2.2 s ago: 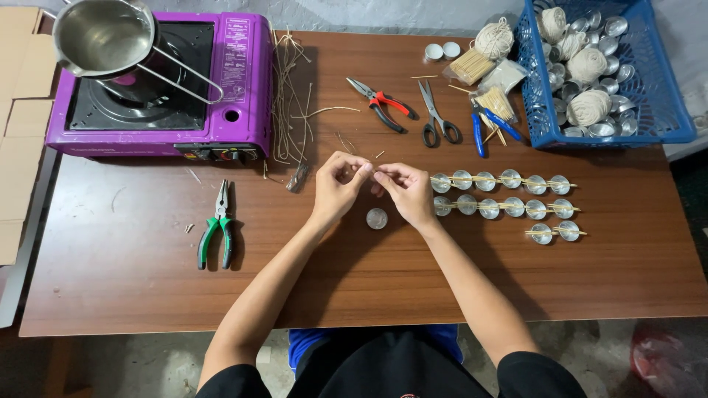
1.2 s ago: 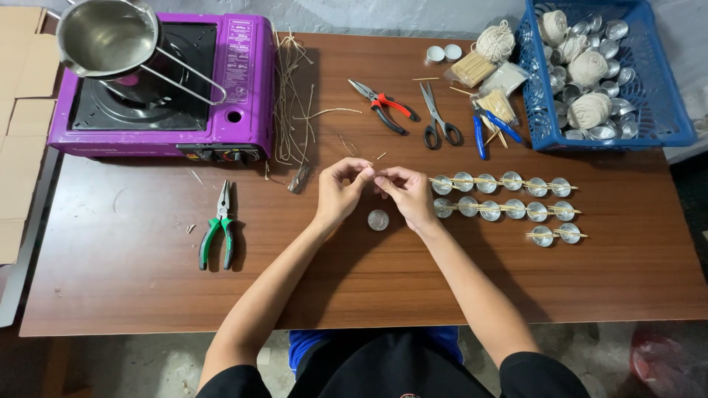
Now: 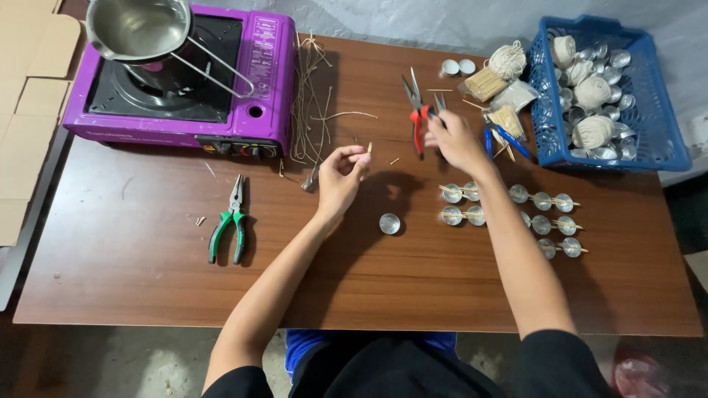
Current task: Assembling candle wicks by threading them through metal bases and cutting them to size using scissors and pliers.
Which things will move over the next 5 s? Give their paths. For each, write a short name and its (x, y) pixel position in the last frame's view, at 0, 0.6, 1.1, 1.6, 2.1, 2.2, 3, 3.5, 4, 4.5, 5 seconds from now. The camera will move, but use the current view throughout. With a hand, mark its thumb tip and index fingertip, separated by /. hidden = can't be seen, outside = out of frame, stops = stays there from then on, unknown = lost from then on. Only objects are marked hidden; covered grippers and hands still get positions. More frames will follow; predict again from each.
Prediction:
red-handled needle-nose pliers: (419, 113) (402, 188) (399, 186) (401, 184) (401, 185) (402, 185) (404, 184) (406, 182) stops
thin wooden stick: (368, 150) (376, 156) (375, 157) (379, 153) (380, 153) (381, 154) (384, 152) (389, 156) (393, 160) stops
left hand: (370, 157)/(364, 148) (374, 159)/(363, 143) (374, 159)/(362, 140) (381, 156)/(378, 151) (381, 155)/(380, 152) (383, 155)/(381, 153) (384, 153)/(382, 153) (392, 156)/(389, 153) (396, 159)/(393, 156) stops
right hand: (430, 120)/(429, 133) (409, 205)/(415, 209) (406, 202)/(411, 205) (402, 195)/(404, 199) (403, 197)/(404, 201) (403, 197)/(405, 202) (403, 198)/(407, 197) (406, 195)/(411, 196) stops

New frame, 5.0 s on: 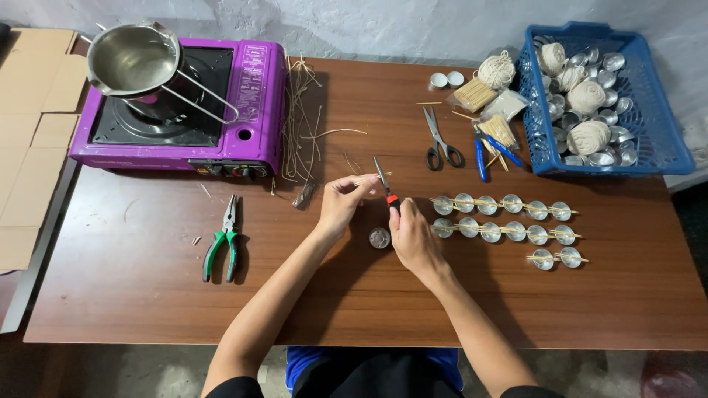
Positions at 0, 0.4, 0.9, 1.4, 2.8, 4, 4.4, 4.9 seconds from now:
thin wooden stick: (376, 178) (376, 176) (363, 172) (363, 175) (369, 172) stops
left hand: (380, 179)/(377, 176) (378, 178)/(378, 176) (370, 172)/(371, 171) (369, 176)/(366, 168) (370, 173)/(355, 160) stops

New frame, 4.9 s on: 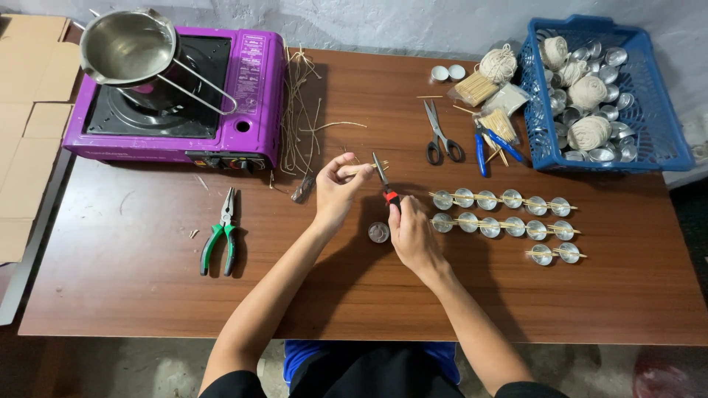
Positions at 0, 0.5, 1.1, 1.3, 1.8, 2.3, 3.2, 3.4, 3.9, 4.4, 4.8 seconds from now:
left hand: (371, 169)/(355, 154) (371, 168)/(356, 153) (371, 169)/(356, 154) (372, 169)/(356, 154) (371, 169)/(356, 154) (374, 168)/(364, 159) (372, 170)/(368, 165) (372, 170)/(368, 164) (369, 172)/(372, 168) stops

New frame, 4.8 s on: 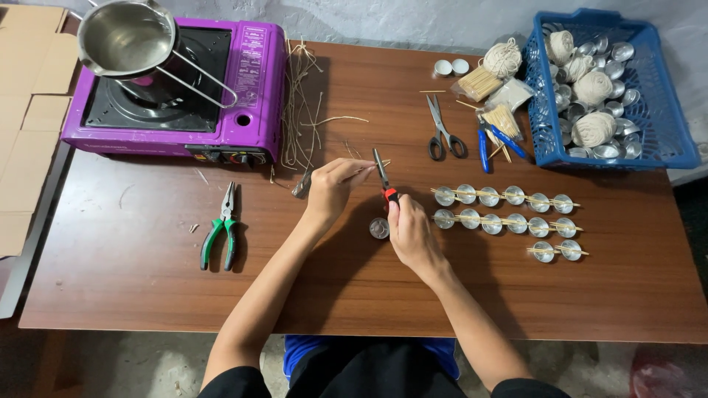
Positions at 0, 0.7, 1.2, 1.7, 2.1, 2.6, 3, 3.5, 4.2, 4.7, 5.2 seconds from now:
red-handled needle-nose pliers: (388, 190) (391, 187) (389, 188) (392, 189) (388, 188) (391, 186) (391, 186) (396, 183) (389, 93) stops
thin wooden stick: (373, 166) (374, 158) (371, 161) (375, 161) (372, 161) (373, 162) (375, 160) (350, 151) (348, 160) (358, 162) (357, 159)
left hand: (370, 169)/(373, 165) (374, 161)/(376, 154) (370, 164)/(371, 156) (377, 163)/(375, 155) (374, 162)/(372, 158) (375, 161)/(372, 158) (376, 162)/(373, 156) (353, 152)/(353, 146) (352, 159)/(347, 154) (361, 165)/(357, 157) (360, 164)/(355, 157)
right hand: (391, 205)/(393, 212) (392, 202)/(395, 204) (389, 204)/(396, 203) (393, 202)/(398, 207) (389, 204)/(394, 205) (389, 201)/(398, 202) (392, 201)/(397, 202) (397, 203)/(401, 203) (392, 104)/(404, 96) (391, 144)/(390, 140) (390, 168)/(393, 165)

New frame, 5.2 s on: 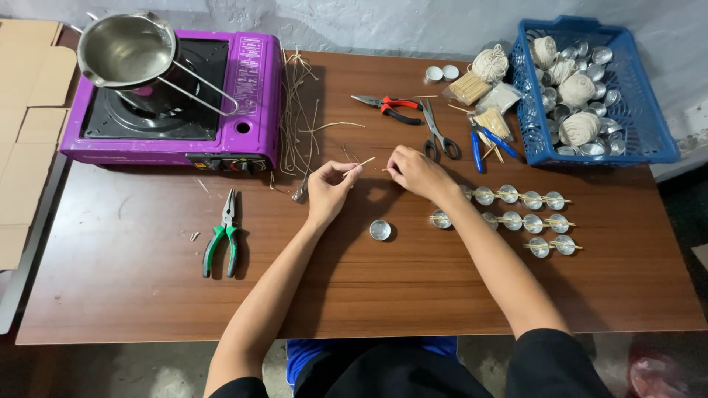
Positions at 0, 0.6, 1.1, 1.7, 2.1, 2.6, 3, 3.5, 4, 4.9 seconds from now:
thin wooden stick: (360, 166) (365, 182) (366, 181) (382, 176) (375, 182) (380, 180) (380, 179) (382, 177) (381, 179) (373, 191)
short piece of wick: (385, 169) (383, 178) (354, 165) (364, 167) (368, 167) (369, 169) (373, 178) (375, 176) (377, 175) hidden
left hand: (363, 170)/(357, 164) (368, 189)/(364, 175) (352, 167)/(347, 168) (362, 168)/(361, 169) (368, 170)/(365, 168) (369, 172)/(366, 168) (378, 181)/(377, 176) (380, 184)/(382, 179) (381, 183)/(379, 172) (374, 186)/(373, 173)
right hand: (390, 173)/(393, 170) (389, 182)/(394, 169) (375, 187)/(371, 172) (386, 181)/(384, 173) (378, 190)/(375, 183) (384, 186)/(380, 181) (386, 185)/(381, 175) (387, 182)/(382, 175) (385, 183)/(383, 177) (380, 195)/(377, 188)

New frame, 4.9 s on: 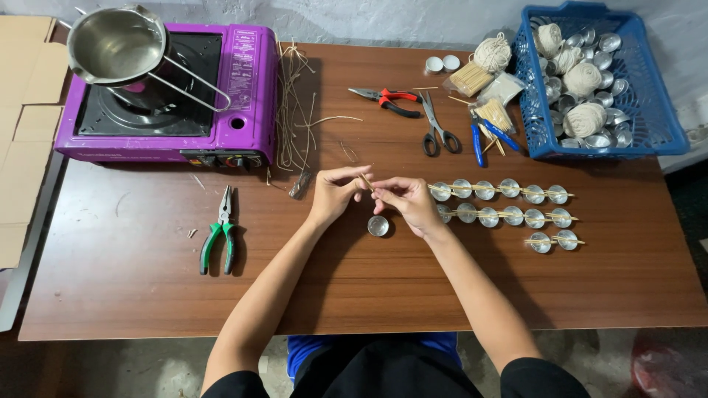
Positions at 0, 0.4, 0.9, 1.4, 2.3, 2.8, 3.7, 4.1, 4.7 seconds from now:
left hand: (371, 181)/(369, 167) (371, 185)/(369, 177) (373, 182)/(369, 177) (374, 178)/(371, 170) (376, 178)/(371, 169) (373, 174)/(369, 166) (364, 179)/(360, 175) (359, 189)/(352, 188) (363, 192)/(356, 185)
right hand: (376, 190)/(374, 183) (376, 194)/(374, 185) (379, 193)/(376, 185) (380, 186)/(375, 181) (378, 182)/(376, 181) (373, 182)/(374, 174) (390, 178)/(386, 176) (391, 185)/(387, 184) (388, 189)/(387, 187)

